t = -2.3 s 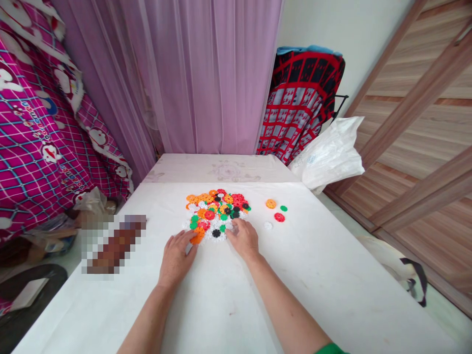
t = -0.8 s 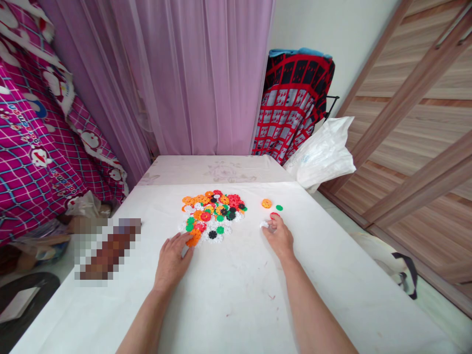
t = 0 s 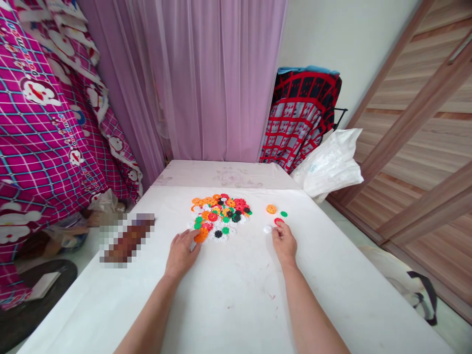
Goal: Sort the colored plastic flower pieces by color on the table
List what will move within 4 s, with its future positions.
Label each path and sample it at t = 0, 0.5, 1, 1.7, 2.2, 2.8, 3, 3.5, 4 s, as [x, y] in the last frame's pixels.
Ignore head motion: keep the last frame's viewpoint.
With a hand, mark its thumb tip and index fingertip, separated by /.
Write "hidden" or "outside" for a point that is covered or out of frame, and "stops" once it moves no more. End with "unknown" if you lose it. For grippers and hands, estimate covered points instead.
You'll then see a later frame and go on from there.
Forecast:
white plastic flower piece: hidden hidden hidden [234, 230] [234, 230] [234, 230] [235, 229] [270, 226] [269, 227]
left hand: [197, 243]/[200, 232] [198, 241]/[198, 230] [200, 239]/[199, 230] [192, 226]/[195, 220] [185, 217]/[184, 212] [187, 219]/[189, 215] stops
right hand: [275, 228]/[276, 222] [263, 232]/[261, 224] [256, 236]/[252, 229] [245, 236]/[240, 232] [236, 237]/[234, 229] [237, 237]/[236, 225] [238, 237]/[238, 225] [270, 229]/[281, 220] [269, 230]/[278, 220]

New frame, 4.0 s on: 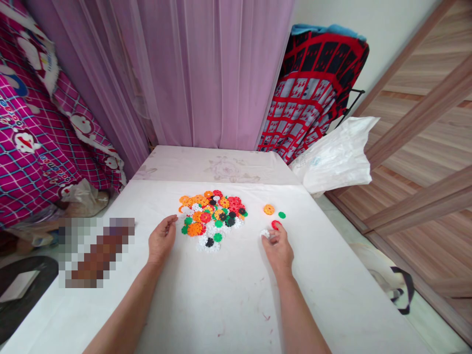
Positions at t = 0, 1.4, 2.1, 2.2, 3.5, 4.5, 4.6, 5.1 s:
white plastic flower piece: [215, 247] [215, 247] [222, 244] [231, 241] [265, 234] stops
black plastic flower piece: hidden hidden hidden hidden [230, 220] [228, 222] [224, 229] [220, 238]
right hand: [264, 235]/[275, 223] [217, 252]/[216, 245] [223, 248]/[224, 241] [232, 245]/[235, 238] [264, 234]/[273, 225] [229, 229]/[229, 220] [225, 232]/[222, 224] [236, 233]/[233, 225]

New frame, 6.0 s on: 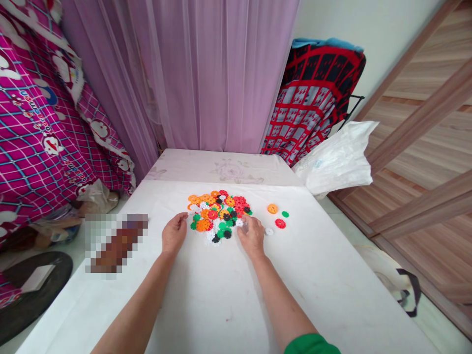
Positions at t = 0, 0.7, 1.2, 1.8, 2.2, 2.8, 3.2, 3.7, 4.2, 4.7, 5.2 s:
white plastic flower piece: [240, 222] [271, 230] [270, 231] [269, 231] [269, 231] [269, 231] hidden hidden hidden hidden hidden
white plastic flower piece: hidden [242, 222] [242, 222] [242, 222] [243, 222] [242, 222] [271, 230] stops
right hand: [241, 227]/[241, 218] [272, 233]/[280, 222] [270, 232]/[276, 222] [274, 234]/[270, 230] [246, 229]/[244, 220] [244, 227]/[244, 217] [271, 233]/[279, 223] [270, 232]/[277, 222] [276, 233]/[279, 223] stops

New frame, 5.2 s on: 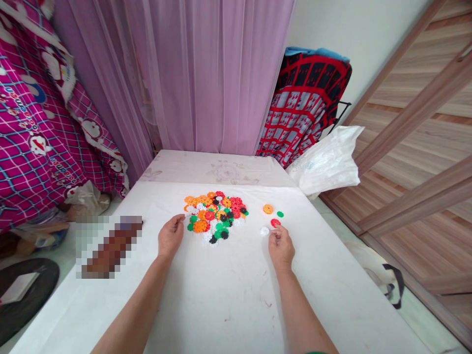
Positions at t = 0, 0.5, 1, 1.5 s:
white plastic flower piece: [240, 221] [240, 221] [237, 221] [264, 230]
right hand: [273, 234]/[275, 225] [242, 224]/[245, 216] [239, 222]/[243, 215] [272, 225]/[272, 223]

